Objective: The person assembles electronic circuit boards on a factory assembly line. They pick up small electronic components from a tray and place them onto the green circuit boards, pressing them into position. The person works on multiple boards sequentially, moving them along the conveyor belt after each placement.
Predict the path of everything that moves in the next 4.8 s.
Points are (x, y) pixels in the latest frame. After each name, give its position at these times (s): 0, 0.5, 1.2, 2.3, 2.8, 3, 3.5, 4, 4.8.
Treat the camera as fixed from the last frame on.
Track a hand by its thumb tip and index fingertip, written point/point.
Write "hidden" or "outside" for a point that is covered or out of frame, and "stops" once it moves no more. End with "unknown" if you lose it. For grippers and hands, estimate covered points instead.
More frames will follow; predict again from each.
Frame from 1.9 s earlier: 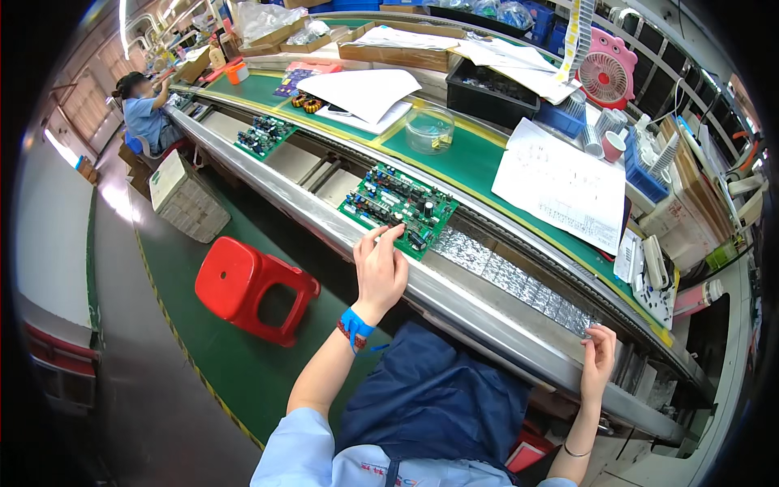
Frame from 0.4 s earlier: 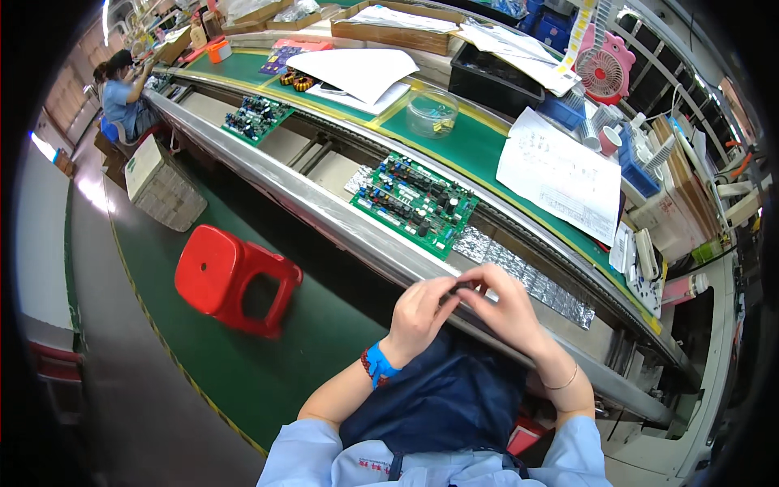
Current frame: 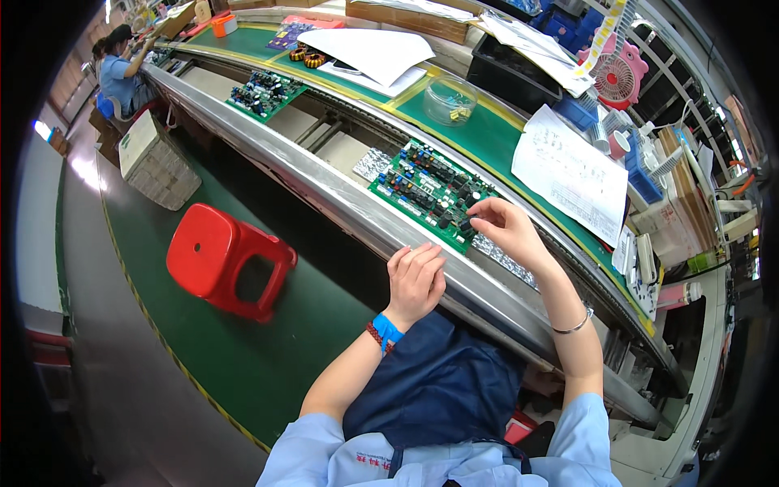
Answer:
small black cylindrical capacitor: (469, 223) (467, 227) (468, 230) (479, 238) (475, 239) (473, 240) (553, 296) stops
left hand: (438, 270)/(443, 258) (437, 271)/(442, 258) (425, 270)/(433, 256) (417, 267)/(425, 254) (411, 265)/(419, 252) (409, 265)/(416, 250) (397, 262)/(405, 247) (374, 204)/(366, 181) (421, 234)/(421, 215)
right hand: (473, 224)/(471, 216) (469, 233)/(470, 221) (463, 237)/(471, 221) (476, 243)/(486, 225) (472, 248)/(482, 232) (469, 252)/(477, 235) (511, 265)/(525, 250) (543, 329)/(554, 317) (540, 331)/(550, 319)

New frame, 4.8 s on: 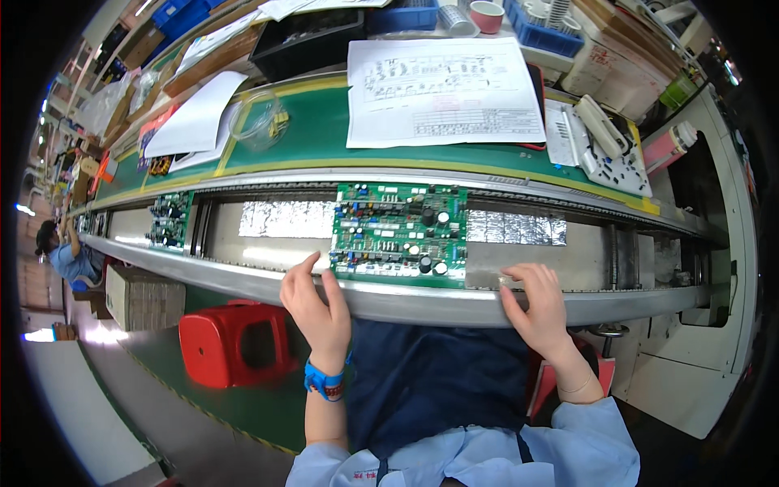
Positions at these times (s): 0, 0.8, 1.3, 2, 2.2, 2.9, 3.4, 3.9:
left hand: (328, 275)/(318, 258) (423, 293)/(431, 275) (431, 293)/(441, 274) (446, 302)/(457, 279) (450, 304)/(460, 280) (442, 334)/(448, 326) (385, 268)/(371, 262) (387, 253)/(377, 246)
right hand: (504, 291)/(509, 274) (507, 290)/(509, 277) (513, 288)/(513, 275) (518, 298)/(512, 280) (519, 300)/(513, 282) (521, 300)/(516, 282) (532, 289)/(525, 275) (539, 279)/(531, 269)

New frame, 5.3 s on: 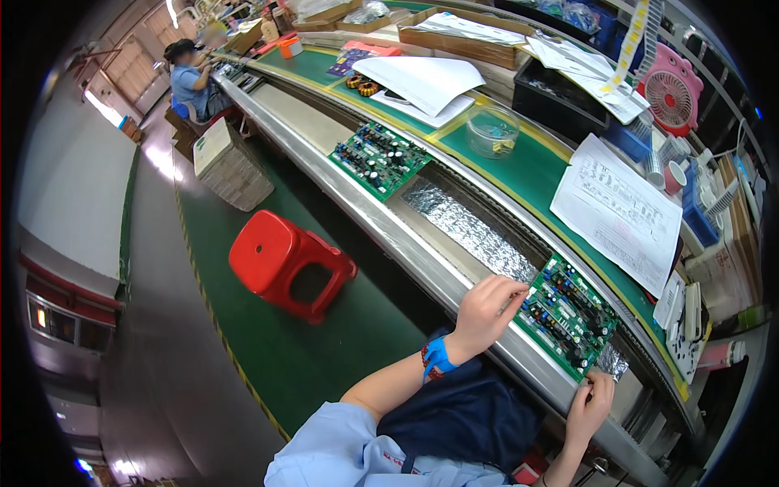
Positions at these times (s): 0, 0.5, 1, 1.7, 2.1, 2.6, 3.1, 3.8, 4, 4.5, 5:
left hand: (524, 294)/(524, 289) (543, 235)/(548, 230) (536, 188)/(539, 182) (528, 176)/(530, 174) (530, 177)/(533, 174) (530, 178)/(533, 175) (530, 178)/(533, 175) (530, 179)/(533, 176) (530, 179)/(533, 176) (532, 179)/(533, 176) (572, 164)/(579, 157)
right hand: (589, 388)/(590, 380) (581, 384)/(585, 376) (579, 385)/(583, 378) (629, 319)/(634, 316) (627, 320)/(634, 316) (623, 342)/(629, 335) (612, 361)/(620, 355) (616, 360)/(622, 344) (616, 358)/(620, 336) (619, 365)/(622, 339) (451, 375)/(453, 350)

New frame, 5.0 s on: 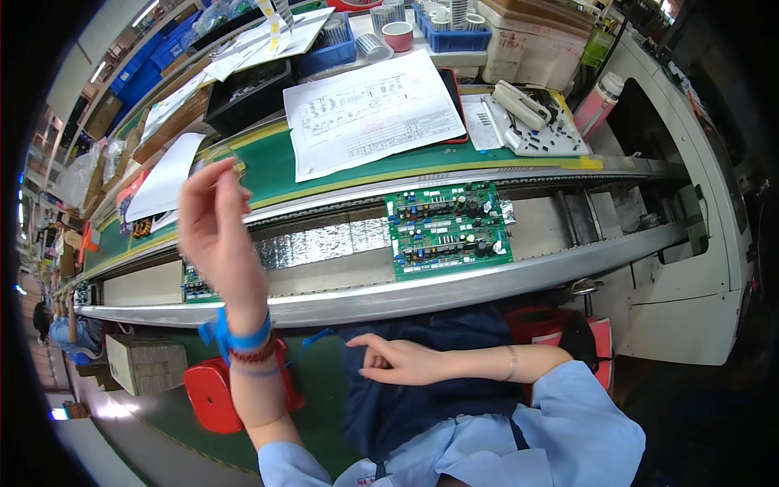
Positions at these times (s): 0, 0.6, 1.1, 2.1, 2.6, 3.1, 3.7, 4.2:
right hand: (366, 367)/(354, 347) (378, 339)/(376, 343) (515, 330)/(510, 331) (509, 318)/(499, 332) (512, 304)/(506, 318) (510, 303)/(501, 315) (570, 234)/(562, 224) (543, 236)/(534, 230)

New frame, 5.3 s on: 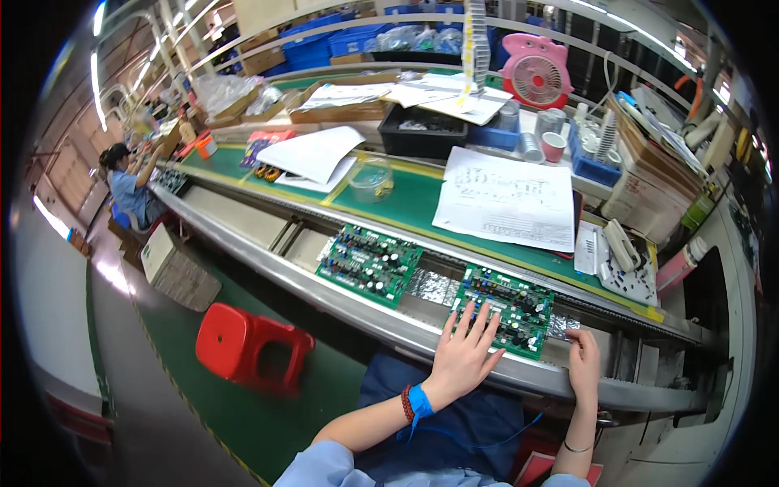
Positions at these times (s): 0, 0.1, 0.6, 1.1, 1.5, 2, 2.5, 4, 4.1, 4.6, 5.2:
green circuit board: (503, 310) (504, 310) (507, 313) (512, 315) (515, 317) (527, 320) (531, 319) (538, 320) stops
right hand: (576, 345)/(570, 336) (575, 344)/(569, 335) (575, 344)/(568, 337) (576, 347)/(570, 341) (576, 349)/(571, 345) (567, 343)/(571, 331) (571, 340)/(579, 324) (565, 336)/(569, 307) (563, 337)/(567, 309) (573, 342)/(573, 315) (592, 330)/(584, 313)

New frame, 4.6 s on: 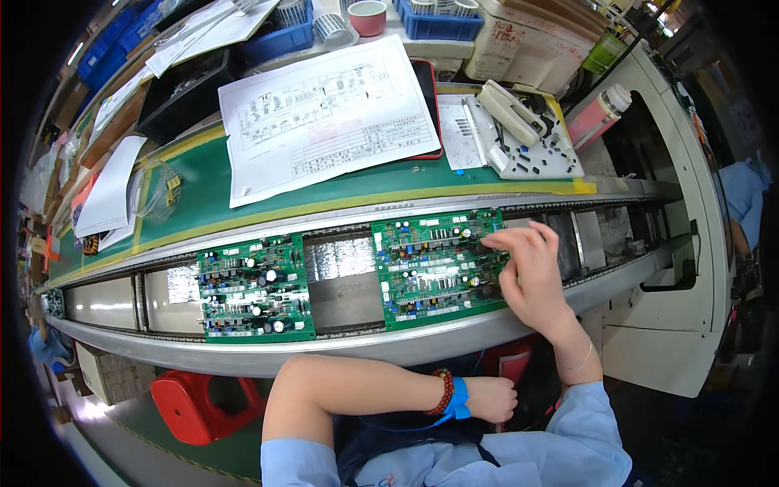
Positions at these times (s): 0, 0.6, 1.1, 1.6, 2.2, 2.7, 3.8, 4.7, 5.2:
right hand: (508, 266)/(496, 237) (527, 244)/(509, 227) (521, 239)/(507, 231) (527, 236)/(511, 227) (530, 246)/(508, 235) (534, 244)/(511, 234) (549, 184)/(555, 183) (584, 175)/(588, 175) (585, 180)/(589, 178)

